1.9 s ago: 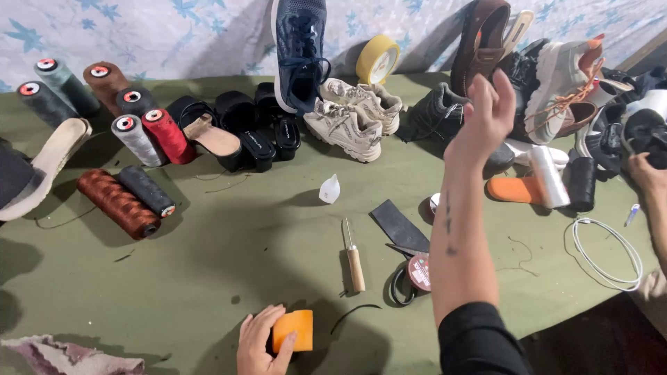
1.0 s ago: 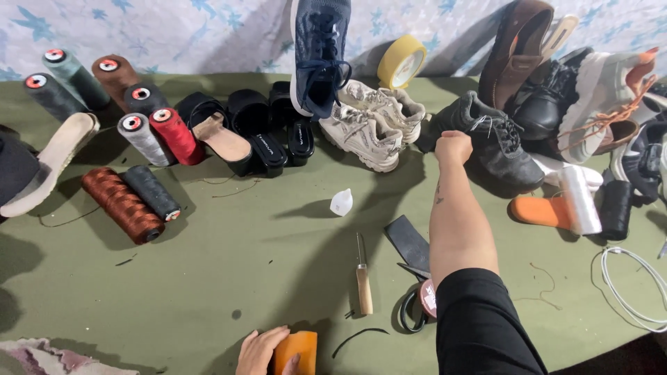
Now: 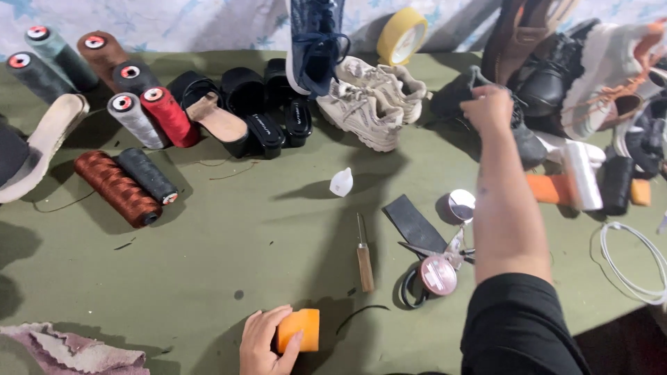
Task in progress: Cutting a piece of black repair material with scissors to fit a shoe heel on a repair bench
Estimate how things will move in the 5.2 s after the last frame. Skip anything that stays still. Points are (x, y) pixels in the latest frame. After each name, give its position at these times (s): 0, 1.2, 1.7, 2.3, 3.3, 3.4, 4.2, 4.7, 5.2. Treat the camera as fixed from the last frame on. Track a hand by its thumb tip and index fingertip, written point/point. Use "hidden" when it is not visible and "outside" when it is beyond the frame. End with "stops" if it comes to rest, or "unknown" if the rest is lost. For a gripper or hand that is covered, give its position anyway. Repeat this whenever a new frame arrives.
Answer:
orange wax block: (299, 330) (305, 318) stops
small black rubber scrap: hidden (265, 365) (251, 309) (252, 269) (249, 269) (241, 263) (169, 246) (165, 252) (165, 254)
black strappy heeled sandal: (214, 115) (214, 115) (214, 115) (221, 116) (241, 112) (250, 121) (233, 215) (233, 215) (222, 210)
rectangular black rubber sheet: (413, 224) (413, 224) (413, 224) (413, 224) (413, 224) (413, 224) (413, 224) (408, 224) (429, 221)
left hand: (296, 332)/(289, 311) (265, 363)/(279, 346) (261, 290)/(262, 284) (263, 270)/(260, 257) (254, 263)/(254, 256) (243, 258)/(245, 250) (185, 248)/(143, 236) (210, 260)/(183, 246) (284, 257)/(253, 226)
right hand: (464, 108)/(470, 93) outside (254, 337)/(260, 337) (224, 144)/(238, 120) (267, 119)/(278, 123) (292, 133)/(295, 144) (377, 238)/(390, 208) (405, 249)/(421, 226) (430, 222)/(440, 222)

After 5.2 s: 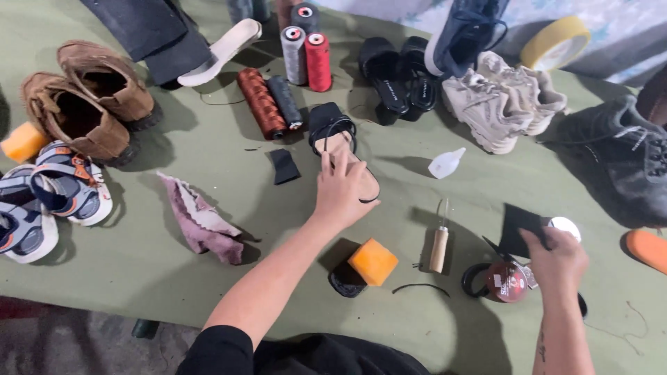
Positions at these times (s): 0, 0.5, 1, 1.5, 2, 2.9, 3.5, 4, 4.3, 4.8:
black strappy heeled sandal: (338, 146) (300, 162) (294, 214) (311, 222) (346, 242) (337, 264) (340, 267) (336, 251) (284, 214) (271, 191)
rectangular black rubber sheet: (523, 230) (498, 196) (412, 206) (402, 212) (381, 213) (366, 234) (369, 240) (375, 248) (434, 240) (405, 277)
left hand: (377, 203)/(362, 166) (290, 195)/(281, 171) (270, 239)/(263, 216) (325, 227)/(323, 224) (345, 262)/(346, 252) (336, 285)/(357, 269) (354, 283)/(364, 275) (339, 279)/(342, 269) (287, 232)/(273, 231) (303, 204)/(298, 182)
right hand: (525, 230)/(536, 235) (497, 203)/(508, 204) (418, 208)/(420, 203) (409, 216)/(409, 211) (379, 232)/(387, 209) (368, 247)/(410, 188) (371, 256)/(406, 189) (419, 237)/(426, 216) (470, 249)/(479, 235) (446, 288)/(450, 285)

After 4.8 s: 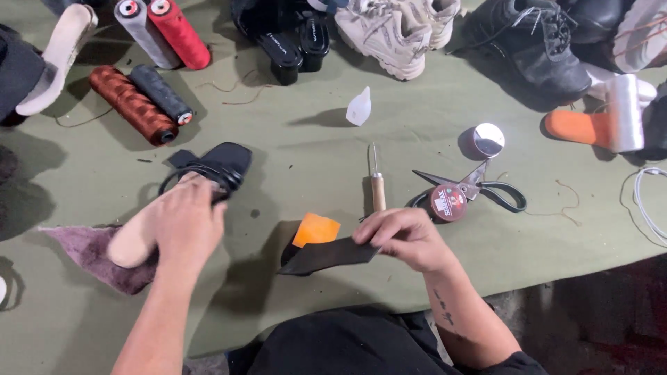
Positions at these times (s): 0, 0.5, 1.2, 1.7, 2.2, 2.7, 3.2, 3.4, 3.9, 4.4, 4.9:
orange wax block: (316, 230) (316, 230) (316, 230) (308, 240) (332, 210) (344, 196) stops
rectangular black rubber sheet: (329, 256) (336, 220) (293, 248) (258, 238) (258, 218) (245, 222) (261, 206) (261, 205) (267, 207) (259, 202) (268, 202)
black patterned heel piece: (292, 257) (292, 257) (292, 257) (292, 257) (292, 257) (313, 279) (269, 229) (264, 231) (261, 238) (262, 229) (274, 230)
left hand: (221, 208)/(206, 187) (286, 232)/(286, 202) (268, 283)/(294, 228) (265, 261)/(263, 241) (254, 247)/(242, 211) (253, 242)/(239, 212) (247, 226)/(260, 199) (245, 227)/(262, 200) (242, 226)/(263, 228) (239, 219)/(255, 207) (254, 219)/(267, 201)
right hand: (373, 250)/(376, 247) (385, 219)/(391, 210) (334, 230)/(337, 222) (305, 275)/(305, 220) (302, 283)/(291, 242) (315, 270)/(323, 255) (300, 217)/(309, 210) (296, 214)/(305, 208) (297, 219)/(307, 211) (309, 229)/(306, 213) (304, 236)/(303, 218)

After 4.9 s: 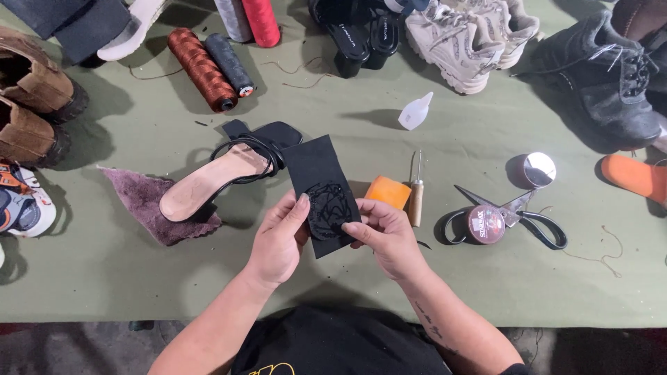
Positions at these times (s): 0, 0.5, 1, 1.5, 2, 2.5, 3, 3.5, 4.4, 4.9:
rectangular black rubber sheet: (320, 184) (328, 184) (322, 189) (321, 187) (321, 190) (325, 189) (325, 189) (310, 181) (306, 157) (330, 171)
black patterned heel piece: (329, 210) (337, 216) (334, 214) (333, 208) (329, 209) (332, 210) (330, 208) (318, 200) (307, 178) (321, 198)
large black-handled scissors: (509, 215) (509, 215) (509, 215) (508, 219) (508, 224) (521, 228) (660, 220) (513, 220) (418, 200) (378, 173)
red shoe polish tin: (486, 223) (486, 223) (486, 223) (486, 223) (486, 223) (489, 233) (470, 221) stops
left hand: (306, 197)/(321, 183) (322, 206)/(331, 179) (326, 207)/(329, 189) (325, 202)/(328, 184) (324, 203)/(327, 186) (326, 203)/(331, 185) (326, 202)/(331, 184) (311, 192)/(314, 170) (313, 179)/(305, 149) (321, 181)/(328, 167)
right hand: (347, 225)/(347, 207) (347, 227)/(348, 208) (397, 229)/(401, 208) (532, 232)/(547, 218) (522, 236)/(533, 240) (553, 248)/(558, 253) (651, 248)/(654, 250) (479, 263)/(494, 239) (374, 223)/(378, 213) (339, 194)/(356, 183)

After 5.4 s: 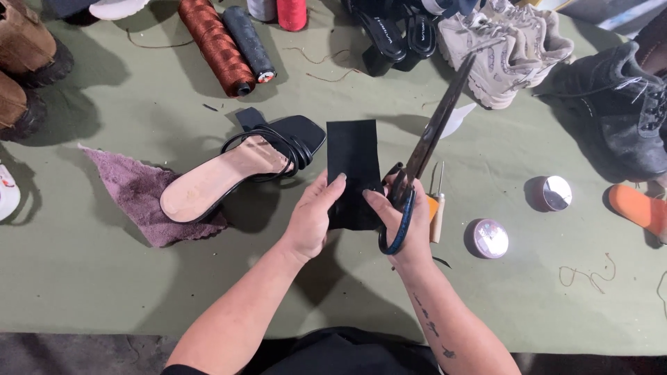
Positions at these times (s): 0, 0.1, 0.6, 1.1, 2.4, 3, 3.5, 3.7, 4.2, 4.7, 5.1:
black strappy heeled sandal: (240, 170) (240, 170) (240, 170) (240, 170) (240, 170) (240, 170) (240, 170) (240, 170) (240, 170) (235, 93) (248, 96)
rectangular black rubber sheet: (352, 169) (354, 165) (369, 151) (362, 158) (359, 196) stops
black patterned heel piece: (353, 207) (356, 204) (365, 191) (366, 195) (367, 208) (366, 177) (347, 191) (336, 181) (340, 172) stops
large black-handled scissors: (413, 175) (415, 171) (424, 171) (427, 172) (461, 246) (409, 264) (400, 258) (410, 254) (394, 268) (393, 262) (392, 261)
left hand: (346, 177)/(358, 163) (350, 180)/(359, 162) (358, 185)/(362, 183) (365, 196)/(344, 155) (365, 218)/(364, 198) (380, 172)/(366, 148) (356, 172)/(353, 162) (340, 161)/(337, 156) (295, 184)/(265, 148) (222, 143)/(232, 134) (237, 143)/(241, 133)
right hand: (364, 192)/(386, 181) (367, 186)/(388, 177) (375, 195)/(390, 183) (376, 194)/(394, 184) (433, 287)/(424, 258) (415, 324)/(393, 281) (402, 302)/(387, 269) (401, 288)/(410, 273) (408, 300)/(419, 270) (412, 282)/(419, 261) (411, 280)/(420, 261)

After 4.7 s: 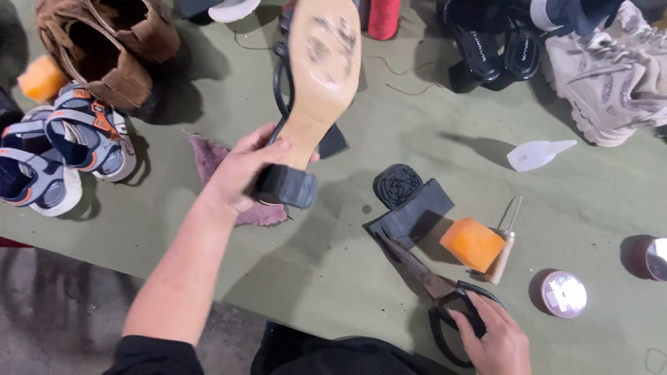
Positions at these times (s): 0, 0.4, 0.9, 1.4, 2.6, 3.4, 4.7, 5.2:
black strappy heeled sandal: (313, 99) (327, 101) (311, 145) (281, 135) (279, 131) (282, 130) (283, 131) (236, 110)
black heeled mule: (469, 40) (469, 40) (469, 40) (469, 40) (466, 4) (455, 23) stops
black heeled mule: (520, 42) (520, 42) (520, 42) (520, 42) (520, 42) (525, 23) (503, 1) (503, 1)
left hand: (294, 144)/(304, 135) (307, 145)/(311, 135) (286, 192)/(285, 165) (273, 178)/(261, 152) (268, 173)/(262, 155) (269, 173)/(264, 155) (269, 173)/(265, 155) (240, 158)/(232, 149)
right hand: (455, 313)/(468, 293) (455, 311)/(469, 293) (454, 183)/(464, 161) (393, 182)/(409, 148) (514, 11)/(515, 1) (524, 32)/(545, 15) (460, 47)/(495, 24) (325, 158)/(331, 116)

